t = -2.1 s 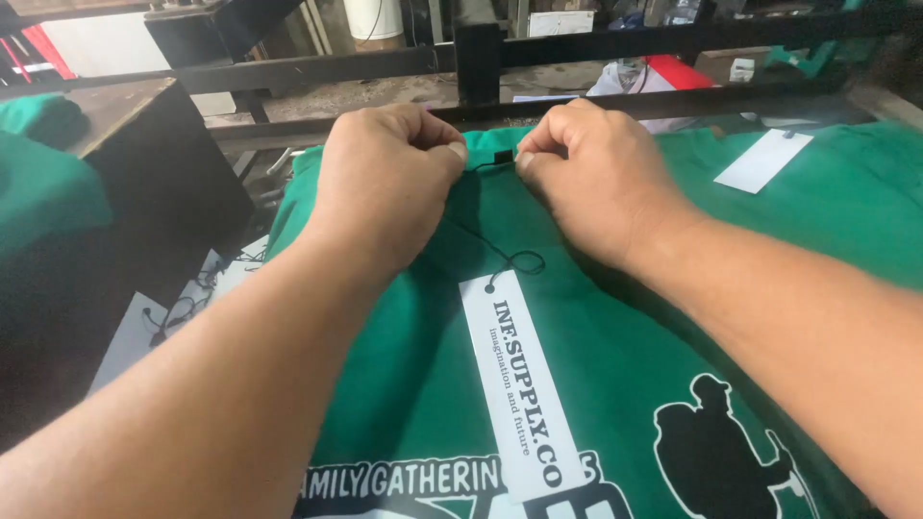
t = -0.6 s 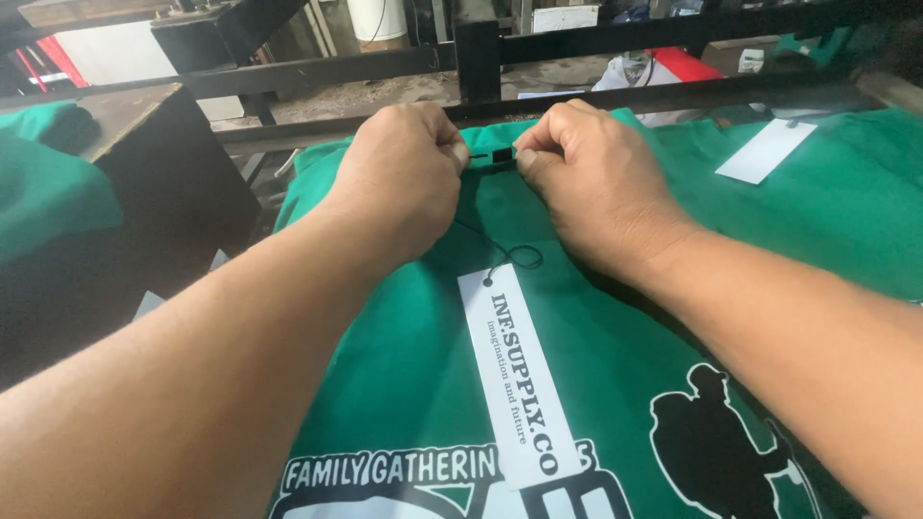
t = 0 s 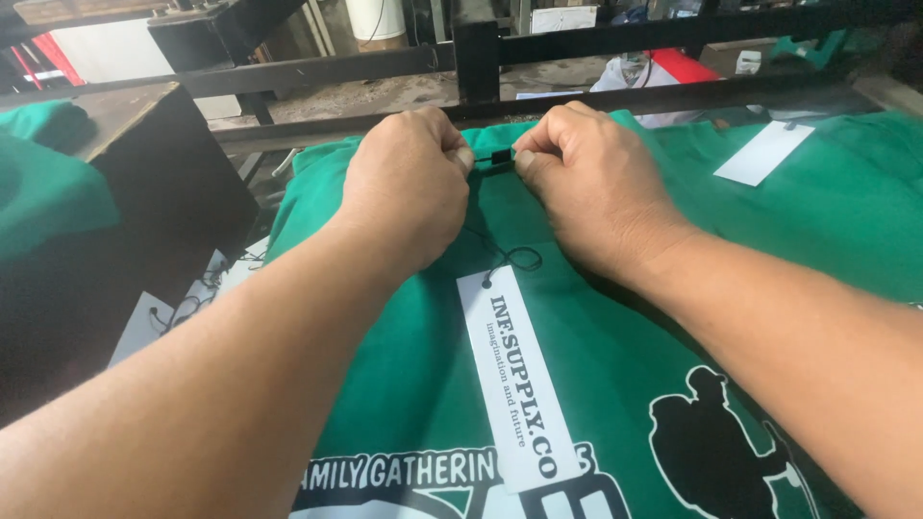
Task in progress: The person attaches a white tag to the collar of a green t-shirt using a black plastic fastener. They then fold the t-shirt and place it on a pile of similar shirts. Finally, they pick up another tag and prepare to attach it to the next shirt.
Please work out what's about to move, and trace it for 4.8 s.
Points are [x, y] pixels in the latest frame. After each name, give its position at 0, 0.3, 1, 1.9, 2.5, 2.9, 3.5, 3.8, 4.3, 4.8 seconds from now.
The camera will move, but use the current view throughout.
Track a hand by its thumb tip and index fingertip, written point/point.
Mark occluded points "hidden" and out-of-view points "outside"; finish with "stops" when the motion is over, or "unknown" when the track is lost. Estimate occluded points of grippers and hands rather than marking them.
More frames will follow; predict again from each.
right hand: [528, 158]/[530, 173] [528, 158]/[531, 175] [529, 158]/[531, 174] [530, 157]/[532, 175] [530, 155]/[533, 176] [532, 156]/[532, 176] [533, 154]/[534, 175] [534, 156]/[535, 177] [523, 149]/[517, 160] [500, 142]/[509, 155]

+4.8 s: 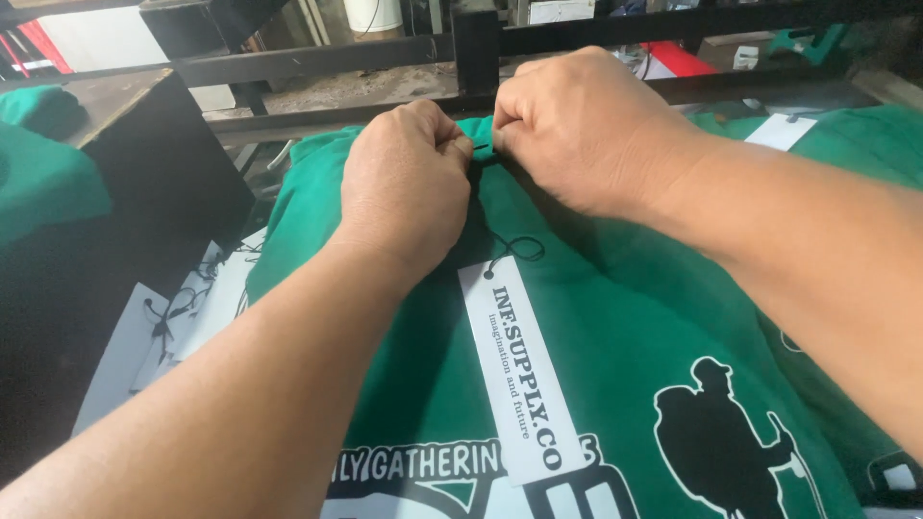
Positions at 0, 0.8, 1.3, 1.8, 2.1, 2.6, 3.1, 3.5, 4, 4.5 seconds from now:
left hand: [458, 144]/[455, 159] [456, 146]/[457, 162] [454, 151]/[456, 167] [459, 143]/[460, 156] [466, 143]/[463, 164] [465, 142]/[462, 163] [466, 146]/[461, 168] [467, 148]/[464, 167] [472, 148]/[470, 170] [460, 145]/[459, 164]
right hand: [501, 131]/[510, 145] [516, 154]/[513, 154] [516, 142]/[521, 152] [535, 165]/[529, 150] [518, 149]/[527, 155] stops

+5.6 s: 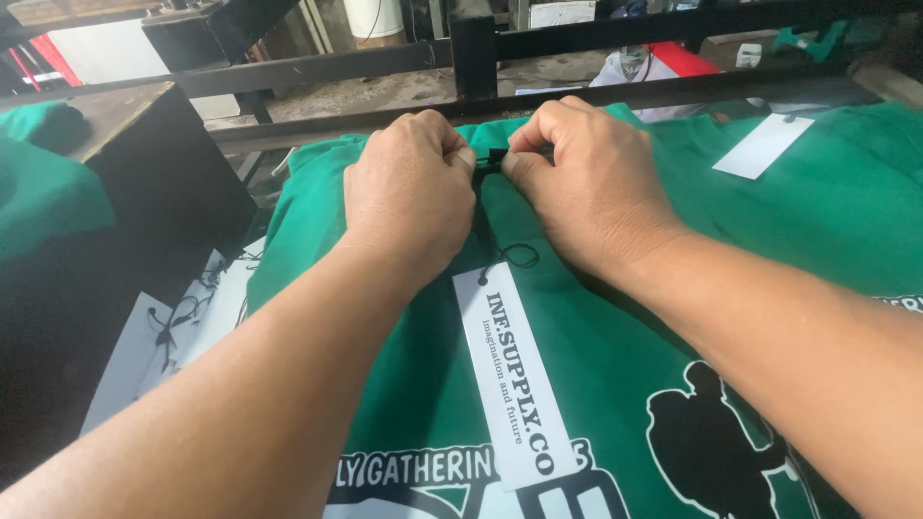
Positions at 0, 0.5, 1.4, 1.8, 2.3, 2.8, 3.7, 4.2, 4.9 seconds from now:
left hand: [461, 154]/[460, 167] [455, 154]/[455, 169] [458, 156]/[457, 168] [458, 152]/[458, 166] [458, 154]/[469, 167] [460, 142]/[458, 161] [474, 149]/[468, 164] [495, 136]/[477, 170] [457, 137]/[455, 164]

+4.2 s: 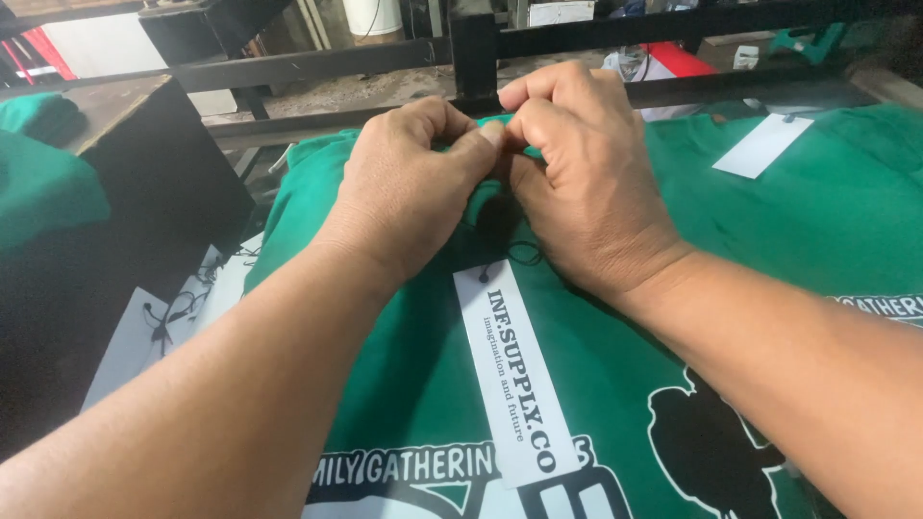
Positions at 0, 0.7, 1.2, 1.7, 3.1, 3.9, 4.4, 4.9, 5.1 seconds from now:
left hand: [498, 132]/[479, 166] [459, 132]/[457, 159] [460, 131]/[465, 154] [461, 132]/[468, 155] [466, 136]/[468, 160] [473, 137]/[469, 170] [479, 137]/[477, 178] [446, 151]/[462, 153] [463, 158]/[467, 171]

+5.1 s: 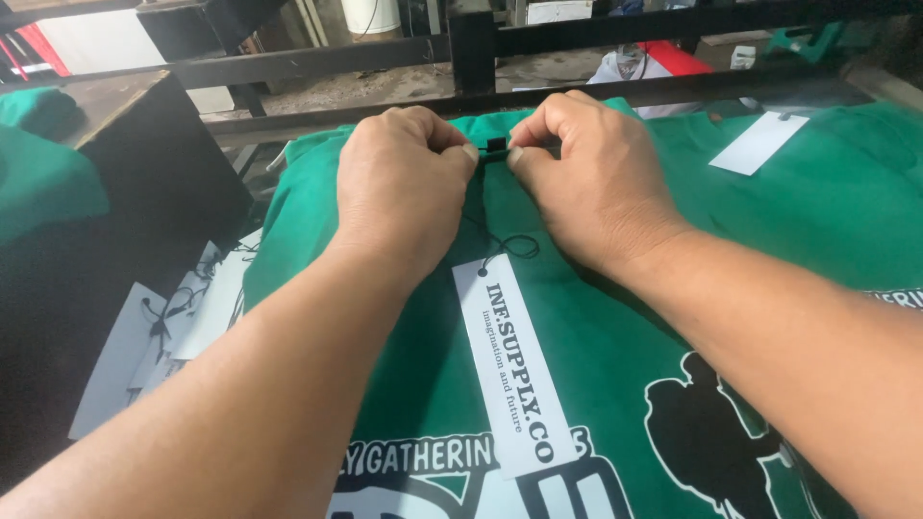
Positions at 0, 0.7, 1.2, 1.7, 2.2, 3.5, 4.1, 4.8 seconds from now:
left hand: [462, 153]/[466, 167] [469, 147]/[470, 156] [471, 160]/[469, 168] [467, 135]/[464, 152] [470, 137]/[465, 159] [440, 121]/[438, 143] [442, 128]/[440, 150] [454, 127]/[455, 155]
right hand: [521, 153]/[522, 156] [520, 151]/[519, 158] [531, 151]/[528, 155] [517, 144]/[521, 128] [510, 148]/[514, 132] [484, 131]/[493, 133] [509, 155]/[512, 156] [519, 148]/[524, 152]

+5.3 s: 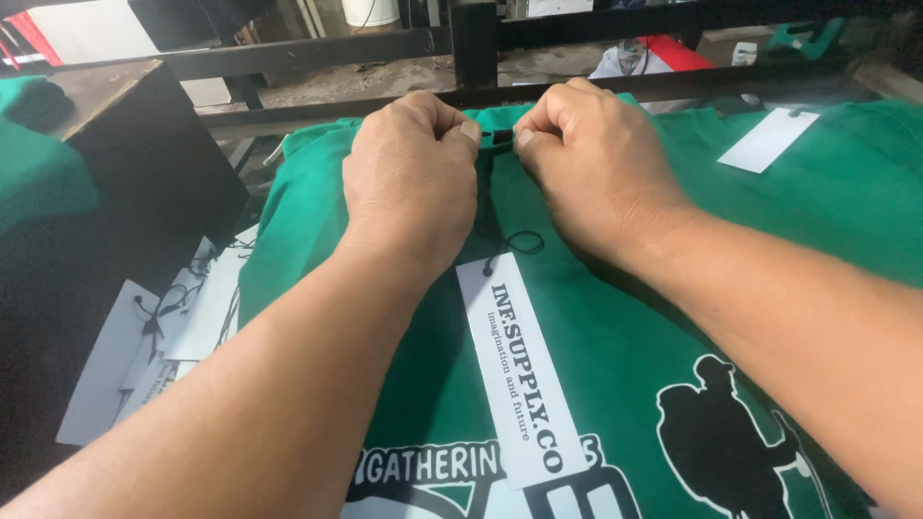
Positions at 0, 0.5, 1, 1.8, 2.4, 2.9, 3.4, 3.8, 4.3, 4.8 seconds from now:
right hand: [531, 137]/[531, 156] [528, 137]/[531, 156] [531, 138]/[531, 159] [530, 137]/[530, 157] [531, 138]/[531, 159] [530, 139]/[530, 158] [527, 135]/[520, 147] [512, 137]/[520, 152] [517, 150]/[516, 149] [490, 138]/[509, 148]

